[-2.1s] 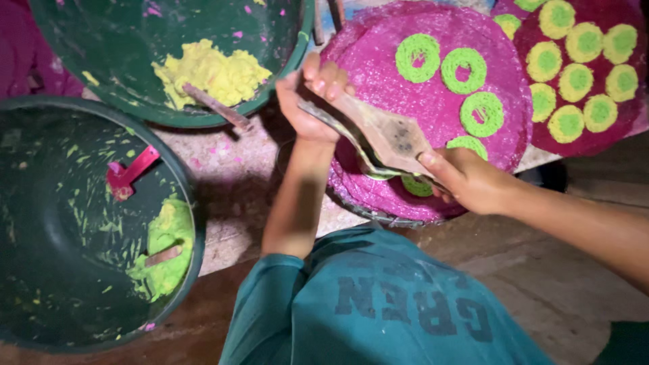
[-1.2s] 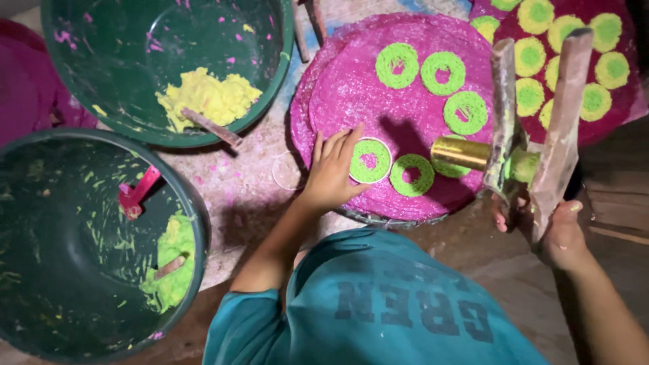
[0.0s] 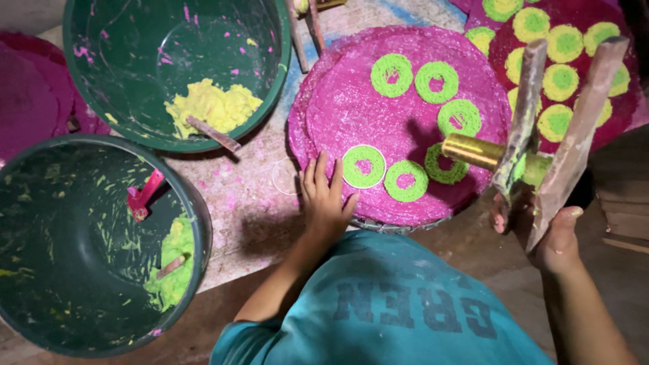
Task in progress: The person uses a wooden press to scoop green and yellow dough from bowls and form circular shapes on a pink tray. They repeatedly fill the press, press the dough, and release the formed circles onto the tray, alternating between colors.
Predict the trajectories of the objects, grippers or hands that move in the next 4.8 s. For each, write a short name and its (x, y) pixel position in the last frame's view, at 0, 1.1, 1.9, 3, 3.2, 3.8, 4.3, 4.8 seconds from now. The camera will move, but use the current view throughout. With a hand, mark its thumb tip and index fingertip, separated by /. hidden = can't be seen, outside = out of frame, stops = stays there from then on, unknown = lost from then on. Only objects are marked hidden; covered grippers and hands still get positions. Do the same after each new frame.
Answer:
wooden press with brass nozzle (green dough): (533, 165) (549, 177) (421, 123) (567, 124) (598, 141) (435, 270) outside outside
thin white ring mold: (363, 166) (412, 136) hidden (407, 133) (408, 128) (342, 88) stops
left hand: (359, 197)/(338, 162) (419, 129)/(402, 82) (329, 71)/(347, 83) (420, 155)/(402, 96) (422, 151)/(399, 91) (453, 291)/(479, 240) (305, 348)/(320, 317) outside/(97, 363)
right hand: (586, 212)/(509, 186) (595, 222)/(519, 212) (451, 128)/(461, 159) (621, 162)/(559, 170) (646, 190)/(563, 181) (489, 297)/(503, 243) outside/(402, 346) (57, 258)/(23, 284)

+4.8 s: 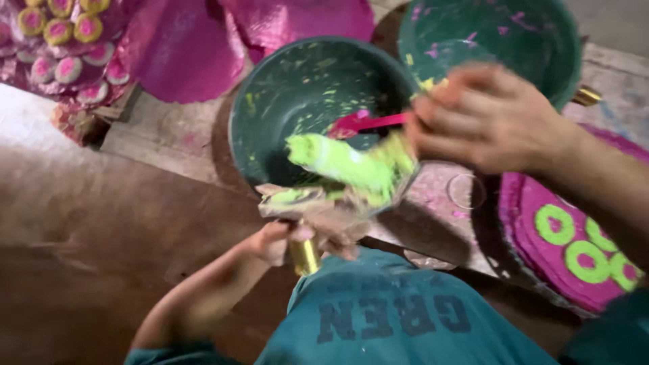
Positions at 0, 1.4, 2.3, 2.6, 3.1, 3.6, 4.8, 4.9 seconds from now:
wooden press with brass nozzle (green dough): (330, 198) (263, 139) (322, 137) (301, 142) (276, 112) (295, 80) (491, 237) (515, 279)
wooden spatula (green dough): hidden (376, 176) (370, 152) (348, 147) (348, 107) (352, 98) (353, 194) (354, 201)
left hand: (308, 231)/(339, 218) (276, 138)/(245, 113) (325, 172)/(315, 117) (299, 144)/(288, 102) (292, 115)/(262, 79) (302, 92)/(283, 54) (460, 258)/(469, 232) (480, 278)/(481, 255)
right hand: (441, 132)/(422, 130) (379, 176)/(372, 173) (349, 164)/(349, 156) (397, 162)/(379, 146) (388, 134)/(374, 101) (362, 119)/(359, 95) (590, 279)/(581, 204) (592, 359)/(604, 348)

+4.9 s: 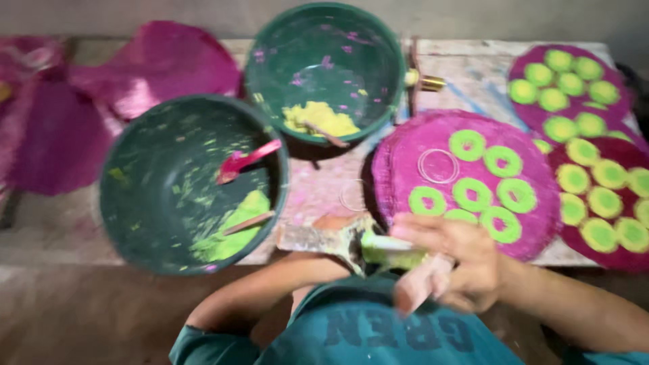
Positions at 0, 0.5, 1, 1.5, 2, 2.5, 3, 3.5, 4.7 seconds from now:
wooden press with brass nozzle (green dough): (385, 249) (508, 254) (531, 247) (561, 236) (515, 233) (501, 192) (483, 185) (474, 176) (596, 255)
thin white ring mold: (437, 166) (437, 166) (437, 166) (437, 166) (457, 194) (457, 189) (457, 189) (457, 189) (458, 199)
round pink tray: (467, 191) (467, 191) (448, 211) (464, 205) (475, 198) stops
left hand: (372, 261)/(369, 240) (493, 283)/(490, 260) (397, 188)/(381, 167) (442, 231)/(433, 183) (463, 172)/(455, 163) (436, 132)/(452, 126) (421, 135)/(434, 133) (422, 121)/(429, 121) (455, 224)/(443, 179)
right hand: (438, 291)/(441, 278) (574, 329)/(506, 288) (539, 317)/(531, 271) (553, 297)/(529, 261) (555, 285)/(505, 263) (539, 214)/(521, 253) (510, 200)/(519, 240) (496, 196)/(491, 222) (642, 301)/(570, 287)

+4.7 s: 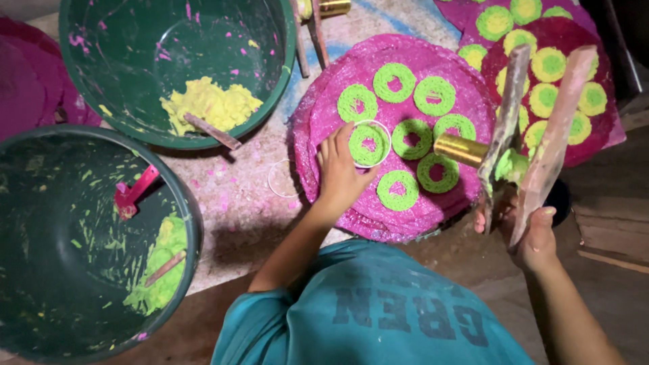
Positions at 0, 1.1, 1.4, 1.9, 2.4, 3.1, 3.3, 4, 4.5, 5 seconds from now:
wooden press with brass nozzle (green dough): (515, 165) (370, 178) (335, 173) (320, 172) (348, 182) (492, 159) (471, 130) outside (351, 13) (351, 13)
wooden press with brass nozzle (yellow dough): (308, 10) (308, 10) (308, 10) (308, 10) (308, 10) (308, 10) (308, 10) (308, 10) outside outside
thin white ring mold: (368, 144) (348, 176) (343, 184) (343, 184) (343, 184) (315, 162) (263, 198) (250, 221) (262, 218) (262, 218)
left hand: (377, 166)/(349, 122) (272, 109)/(315, 109) (242, 125)/(272, 133) (256, 116)/(276, 127) (273, 138)/(305, 130) (333, 184)/(289, 142) (284, 211)/(238, 169) (277, 225)/(235, 198) (277, 198)/(245, 177) (301, 126)/(284, 79)
right hand: (558, 211)/(495, 201) (427, 173)/(425, 215) (390, 166)/(407, 197) (383, 161)/(395, 167) (419, 166)/(437, 188) (535, 194)/(474, 195) (481, 166)/(459, 172) outside (307, 3)/outside (433, 52)/(398, 73)

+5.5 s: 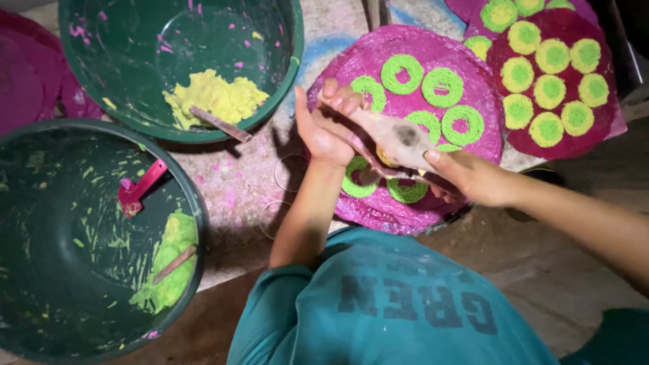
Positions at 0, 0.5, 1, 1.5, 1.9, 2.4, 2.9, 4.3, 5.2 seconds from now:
wooden press with brass nozzle (yellow dough): (396, 142) (376, 138) (398, 96) (390, 63) (377, 27) outside (448, 5) outside outside
wooden spatula (yellow dough): (220, 124) (220, 124) (220, 124) (220, 124) (220, 124) (220, 124) (220, 124) hidden (245, 49)
left hand: (294, 85)/(327, 96) (280, 88)/(315, 101) (317, 51)/(340, 66) (306, 22)/(334, 38) (299, 0)/(321, 20) outside outside/(357, 1) (93, 296)/(129, 281) (113, 47)/(117, 43)
right hand: (434, 154)/(439, 190) (412, 152)/(421, 178) (433, 123)/(436, 144) (428, 99)/(422, 123) (409, 70)/(408, 85) (441, 59)/(439, 89) (449, 52)/(447, 55) (230, 139)/(213, 138) (250, 45)/(254, 42)

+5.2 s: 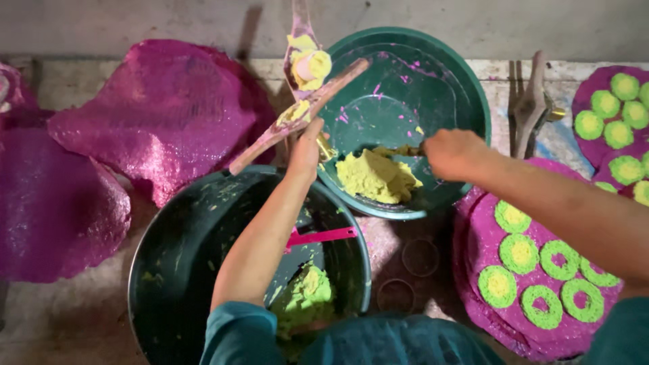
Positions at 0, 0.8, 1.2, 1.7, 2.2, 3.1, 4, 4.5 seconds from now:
wooden press with brass nozzle (yellow dough): (302, 101) (302, 102) (383, 193) (391, 222) (423, 263) (365, 214) (248, 135) (525, 305)
wooden spatula (yellow dough): (411, 151) (462, 168) (456, 195) (519, 270) (540, 313) (465, 253) (396, 179) (439, 235)
left hand: (319, 121)/(318, 117) (324, 116)/(309, 101) (378, 205)/(385, 177) (390, 241)/(390, 205) (438, 278)/(438, 238) (379, 214)/(363, 186) (282, 141)/(245, 118) (473, 315)/(478, 284)
right hand: (439, 160)/(439, 157) (507, 191)/(490, 179) (490, 219)/(461, 200) (504, 306)/(476, 275) (524, 335)/(516, 317) (515, 296)/(508, 264) (432, 203)/(417, 182) outside/(642, 230)

